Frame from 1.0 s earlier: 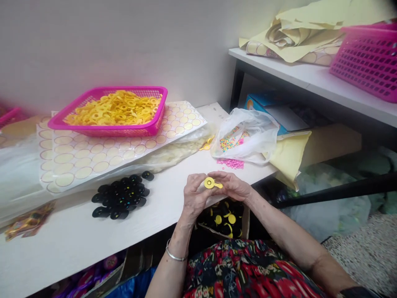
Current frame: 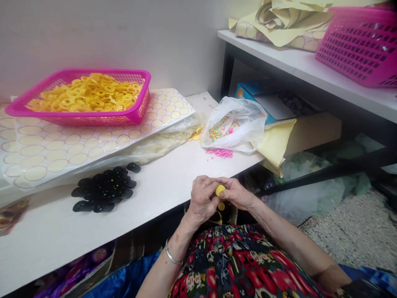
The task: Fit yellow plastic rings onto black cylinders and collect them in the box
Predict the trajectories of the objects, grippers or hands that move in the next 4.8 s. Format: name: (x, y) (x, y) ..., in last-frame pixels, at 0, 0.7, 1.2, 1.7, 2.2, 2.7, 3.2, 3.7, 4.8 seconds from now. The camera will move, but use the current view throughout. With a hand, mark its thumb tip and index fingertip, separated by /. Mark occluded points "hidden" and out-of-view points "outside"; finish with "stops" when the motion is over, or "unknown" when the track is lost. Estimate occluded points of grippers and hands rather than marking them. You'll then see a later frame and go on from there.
black cylinder: (133, 167) (164, 167) (186, 167) (193, 169) stops
left hand: (223, 195)/(225, 191) (141, 168)/(136, 167) (187, 170)/(186, 163) (200, 173)/(196, 167) (201, 174)/(197, 168) (200, 173)/(199, 170) (197, 175)/(198, 173) (200, 173)/(200, 171) (199, 175)/(197, 169)
right hand: (222, 195)/(212, 183) (217, 199)/(212, 188) (217, 163)/(214, 166) (212, 168)/(209, 172) (212, 166)/(210, 170) (200, 166)/(200, 170) (197, 171)/(194, 173) (197, 168)/(196, 172) (195, 140)/(193, 140)

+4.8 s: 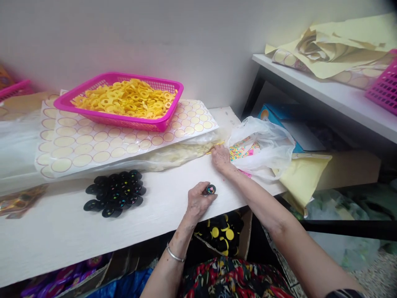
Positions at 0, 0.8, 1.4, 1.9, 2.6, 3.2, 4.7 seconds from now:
black cylinder: (210, 190) (213, 191) (213, 195) (212, 191) (214, 192) (220, 205) (169, 180)
yellow plastic ring with tab: (214, 149) (215, 208) (214, 193) (212, 188) (214, 189) (221, 202) (171, 177)
left hand: (214, 194)/(213, 186) (216, 203)/(212, 204) (210, 191)/(206, 191) (211, 185)/(212, 189) (214, 183)/(211, 189) (229, 212)/(222, 197) (175, 180)/(172, 174)
right hand: (214, 154)/(211, 153) (212, 216)/(213, 208) (213, 196)/(213, 194) (210, 193)/(213, 192) (213, 180)/(213, 188) (221, 187)/(221, 196) (223, 194)/(223, 190)

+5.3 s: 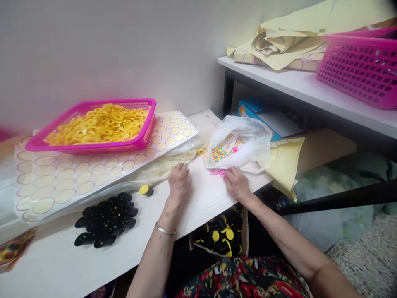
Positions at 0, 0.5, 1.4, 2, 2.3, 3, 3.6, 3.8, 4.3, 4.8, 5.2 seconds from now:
black cylinder: (147, 191) (147, 191) (147, 191) (147, 193) (165, 209) hidden hidden hidden hidden hidden hidden
yellow plastic ring with tab: (144, 190) (144, 190) (144, 190) (146, 190) (166, 206) hidden hidden hidden hidden hidden hidden
yellow plastic ring with tab: (201, 151) (202, 153) (199, 196) stops
black cylinder: hidden hidden hidden hidden hidden hidden (188, 210) (197, 205) stops
left hand: (186, 171)/(188, 169) (199, 156)/(198, 158) (186, 195)/(189, 192) (153, 190)/(146, 190) (171, 205)/(166, 201) (135, 221)/(127, 227) (190, 212)/(186, 207) (201, 207)/(198, 201) (204, 207)/(199, 199) (203, 207)/(202, 202) (202, 208)/(202, 203)
right hand: (226, 177)/(224, 178) (229, 177)/(225, 178) (220, 175)/(221, 175) (221, 182)/(221, 185) (219, 185)/(218, 186) (236, 180)/(231, 180) (218, 193)/(218, 196) (218, 190)/(217, 193) (218, 188)/(218, 191) (200, 203)/(201, 206) (200, 204)/(198, 205)

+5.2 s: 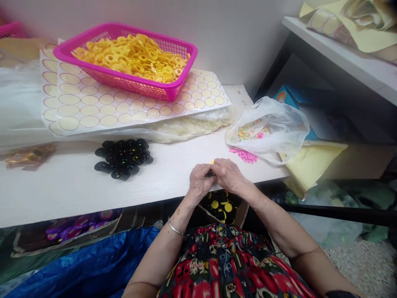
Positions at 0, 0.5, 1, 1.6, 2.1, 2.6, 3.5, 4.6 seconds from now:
yellow plastic ring with tab: (212, 162) (214, 164) (211, 155) (216, 165) (217, 164) (210, 170) (211, 172) (212, 168)
left hand: (214, 175)/(216, 172) (213, 176)/(213, 168) (213, 174)/(208, 165) (213, 175)/(211, 170) (213, 174)/(212, 171) (213, 175)/(213, 169) (210, 166)/(212, 169) (212, 165)/(211, 172)
right hand: (216, 171)/(211, 172) (218, 167)/(215, 159) (214, 162)/(212, 157) (216, 165)/(217, 163) (216, 168)/(215, 164) (211, 174)/(209, 172) (213, 167)/(207, 167) (208, 172)/(209, 171)

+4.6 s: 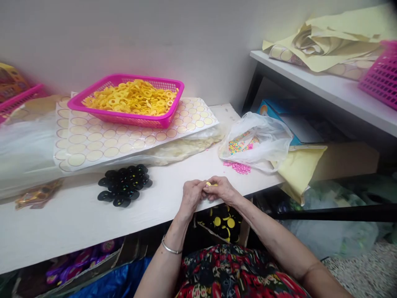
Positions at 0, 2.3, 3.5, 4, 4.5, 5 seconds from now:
yellow plastic ring with tab: (208, 184) (315, 273) (261, 246) (242, 247) (240, 228) hidden
black cylinder: (207, 189) (310, 276) (255, 245) (237, 251) hidden hidden
right hand: (204, 189)/(206, 187) (318, 294)/(296, 259) (277, 243)/(251, 233) (243, 259)/(234, 244) (235, 245)/(230, 233) (234, 217)/(233, 208)

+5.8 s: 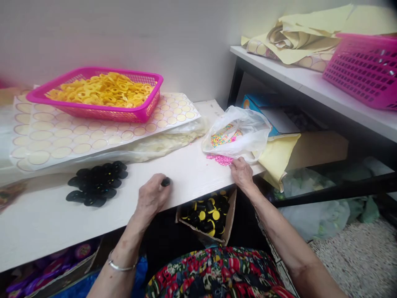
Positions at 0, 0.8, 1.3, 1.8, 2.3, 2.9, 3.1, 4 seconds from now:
black cylinder: (166, 182) (191, 177) stops
left hand: (167, 183)/(167, 180) (196, 181)/(192, 172) (200, 182)/(195, 175) (195, 182)/(196, 178) (198, 182)/(196, 177) (196, 184)/(192, 174) stops
right hand: (232, 165)/(231, 166) (226, 170)/(226, 174) (210, 173)/(209, 176) (193, 178)/(191, 180) (194, 176)/(193, 178) (213, 140)/(212, 139) (214, 139)/(213, 139) (229, 156)/(227, 155)

